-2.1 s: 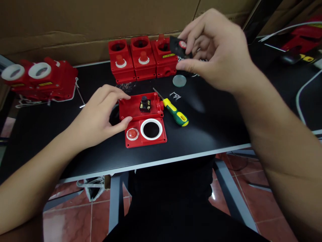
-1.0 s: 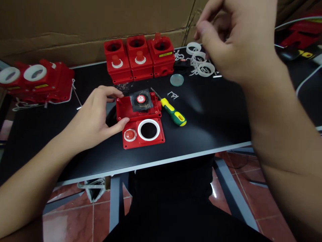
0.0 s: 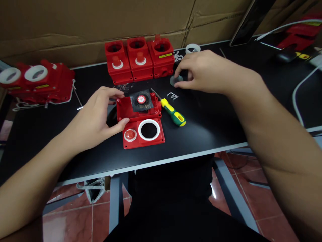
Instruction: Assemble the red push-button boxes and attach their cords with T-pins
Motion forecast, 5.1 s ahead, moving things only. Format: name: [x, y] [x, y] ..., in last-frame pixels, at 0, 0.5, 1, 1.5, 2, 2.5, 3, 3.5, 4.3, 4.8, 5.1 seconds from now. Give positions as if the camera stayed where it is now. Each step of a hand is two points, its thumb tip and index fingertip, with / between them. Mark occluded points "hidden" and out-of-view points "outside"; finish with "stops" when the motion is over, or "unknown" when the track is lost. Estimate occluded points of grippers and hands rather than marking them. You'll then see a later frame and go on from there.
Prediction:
black square plate with red label: [141, 101] [141, 101] [141, 101] [141, 101] [141, 101] [141, 101] [141, 101] [141, 101] [141, 101] [142, 99] [137, 108]
clear glass disc: [176, 81] [175, 73] [141, 99] [141, 99] [141, 99] [141, 99] [141, 99] [141, 99] [141, 99] [142, 99] [137, 107]
red box lid with white ring: [143, 132] [143, 132] [143, 132] [143, 132] [144, 133] [143, 140] [137, 117] [136, 93] [138, 105] [138, 104] [133, 113]
red box base: [139, 107] [139, 108] [137, 108] [138, 108] [137, 108] [137, 108] [137, 108] [137, 108] [139, 115] [138, 115] [134, 122]
left hand: [129, 118]/[124, 97] [129, 118]/[125, 97] [128, 119]/[128, 98] [129, 118]/[126, 98] [131, 132]/[130, 135] [131, 142]/[134, 144] [121, 125]/[115, 122] [123, 124]/[115, 76] [129, 123]/[128, 96] [129, 121]/[131, 86] [132, 127]/[142, 109]
right hand: [173, 86]/[176, 82] [174, 82]/[176, 78] [145, 106]/[142, 105] [144, 104]/[143, 92] [155, 132]/[162, 124] [156, 146]/[163, 128] [149, 137]/[136, 96] [148, 110]/[142, 74] [151, 117]/[139, 91] [149, 119]/[138, 92] [148, 125]/[134, 101]

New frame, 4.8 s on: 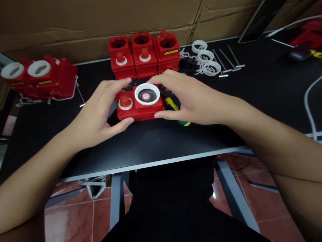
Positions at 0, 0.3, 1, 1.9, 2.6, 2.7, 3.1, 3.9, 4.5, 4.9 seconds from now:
black square plate with red label: [146, 97] [141, 106] [142, 110] stops
clear glass disc: [146, 96] [141, 105] [142, 109] stops
red box lid with white ring: [141, 102] [136, 111] [136, 115] stops
red box base: [141, 113] [137, 120] [137, 125] stops
small silver screw: hidden hidden hidden hidden hidden hidden hidden [180, 93] [161, 119] [160, 120]
left hand: [132, 119]/[135, 83] [135, 125]/[146, 108] [134, 127]/[146, 111] [138, 132]/[133, 93] [135, 129]/[141, 98] [135, 129]/[141, 97] [134, 129]/[139, 97] [133, 126]/[138, 94] [136, 126]/[134, 97] [137, 128]/[134, 98]
right hand: [152, 117]/[142, 89] [151, 123]/[137, 99] [149, 128]/[138, 103] [154, 126]/[137, 104] [183, 52]/[182, 23] [188, 49]/[190, 27] [183, 96]/[182, 96] [183, 95]/[185, 95] [162, 119]/[166, 124] [164, 122]/[169, 123]

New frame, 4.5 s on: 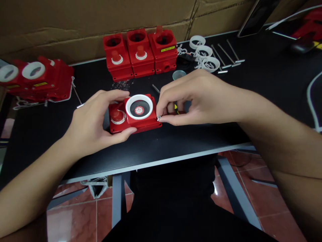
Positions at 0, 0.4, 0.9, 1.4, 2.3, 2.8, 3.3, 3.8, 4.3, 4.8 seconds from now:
green and yellow screwdriver: [176, 109] [176, 109] [173, 109] [213, 40] [203, 47] [192, 54] [186, 51] [186, 53] [200, 55] [201, 62]
right hand: [159, 119]/[164, 124] [162, 121]/[167, 123] [173, 117]/[183, 111] [145, 95]/[152, 78] unknown

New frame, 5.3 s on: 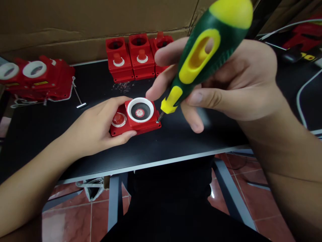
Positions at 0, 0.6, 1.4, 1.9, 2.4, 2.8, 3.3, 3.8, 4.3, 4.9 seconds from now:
black square plate with red label: [140, 113] [141, 112] [142, 113] [140, 112] [143, 116] [141, 106] [142, 103] stops
clear glass disc: [140, 112] [141, 111] [142, 111] [140, 111] [143, 115] [142, 104] [142, 101] [145, 101] stops
red box lid with white ring: [135, 117] [137, 117] [137, 117] [136, 117] [138, 120] [136, 110] [137, 107] stops
red box base: [136, 126] [138, 126] [138, 126] [137, 125] [139, 129] [137, 120] [138, 117] stops
green and yellow screwdriver: [197, 62] [193, 65] [191, 79] [192, 86] [188, 88] [196, 60] [184, 60] [193, 49] [189, 51] [194, 56]
small silver screw: [157, 122] [157, 122] [158, 122] [158, 121] [160, 126] [158, 116] [159, 114] [161, 114] stops
left hand: [133, 131]/[132, 102] [136, 132]/[132, 103] [135, 131]/[132, 103] [135, 131]/[131, 104] [135, 134]/[134, 102] [136, 131]/[124, 87] [136, 123]/[126, 91] [136, 124]/[123, 92] [136, 125]/[122, 89] [133, 124]/[119, 94]
right hand: [183, 99]/[156, 67] [157, 128]/[159, 81] [154, 136]/[171, 91] [173, 128]/[165, 110] [158, 143]/[168, 107] [157, 123]/[175, 77] [163, 107]/[162, 95] [166, 113]/[172, 83] [169, 99]/[159, 87] [159, 118]/[178, 84]

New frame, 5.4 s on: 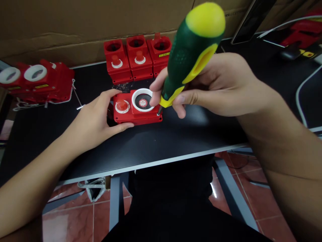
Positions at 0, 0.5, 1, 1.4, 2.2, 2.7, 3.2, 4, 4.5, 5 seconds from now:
green and yellow screwdriver: [184, 64] [186, 57] [181, 66] [186, 59] [188, 59] [190, 58] [188, 56] [185, 83] [180, 96] [180, 73]
small silver screw: [158, 114] [159, 113] [158, 114] [158, 114] [159, 115] [160, 114] [162, 112] [161, 116] [160, 116] [157, 121]
small silver screw: hidden hidden hidden hidden hidden hidden hidden [175, 102] [170, 99] [162, 94]
left hand: [134, 122]/[122, 94] [132, 123]/[120, 97] [135, 122]/[123, 93] [135, 122]/[123, 94] [136, 124]/[123, 94] [135, 125]/[121, 97] [137, 130]/[122, 100] [133, 129]/[125, 92] [131, 125]/[128, 99] [127, 125]/[127, 101]
right hand: [166, 107]/[157, 97] [156, 119]/[170, 87] [164, 108]/[151, 98] [155, 117]/[166, 88] [159, 110]/[164, 98] [155, 110]/[171, 82] [148, 106]/[179, 78] [176, 94]/[183, 92] [175, 104]/[182, 102] [161, 93]/[164, 93]

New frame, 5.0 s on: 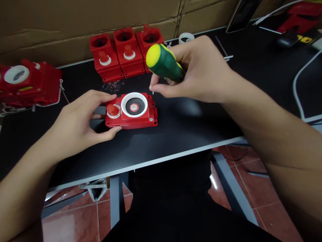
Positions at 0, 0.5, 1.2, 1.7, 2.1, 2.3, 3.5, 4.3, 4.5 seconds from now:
black square plate with red label: [134, 107] [135, 109] [134, 109] [135, 108] [135, 109] [135, 109] [138, 112] [138, 112] [142, 113]
clear glass disc: [134, 106] [135, 108] [134, 108] [135, 107] [135, 108] [135, 108] [138, 111] [138, 111] [142, 112]
red box lid with white ring: [130, 112] [131, 113] [130, 114] [131, 113] [131, 113] [131, 114] [133, 115] [133, 116] [137, 116]
red box base: [132, 120] [132, 122] [132, 123] [132, 122] [132, 122] [133, 122] [135, 124] [134, 124] [138, 125]
green and yellow screwdriver: [170, 68] [165, 85] [164, 87] [165, 88] [167, 70] [182, 26] [172, 46] [159, 40] [157, 40]
small silver screw: [151, 120] [152, 121] [151, 121] [152, 121] [151, 121] [152, 122] [154, 125] [154, 125] [159, 125]
small silver screw: [152, 91] [149, 98] hidden hidden [149, 98] [150, 98] [154, 101] [154, 101] [158, 101]
left hand: [119, 126]/[118, 100] [119, 126]/[118, 102] [119, 128]/[114, 104] [120, 127]/[119, 103] [121, 127]/[119, 103] [121, 127]/[119, 102] [122, 128]/[122, 102] [122, 129]/[122, 102] [126, 132]/[125, 103]
right hand: [152, 90]/[155, 90] [151, 98]/[161, 93] [155, 95]/[153, 97] [157, 99]/[151, 98] [152, 91]/[150, 79] [166, 25]/[157, 48] [153, 65]/[134, 59] [138, 80]/[132, 58] [131, 86]/[136, 62]

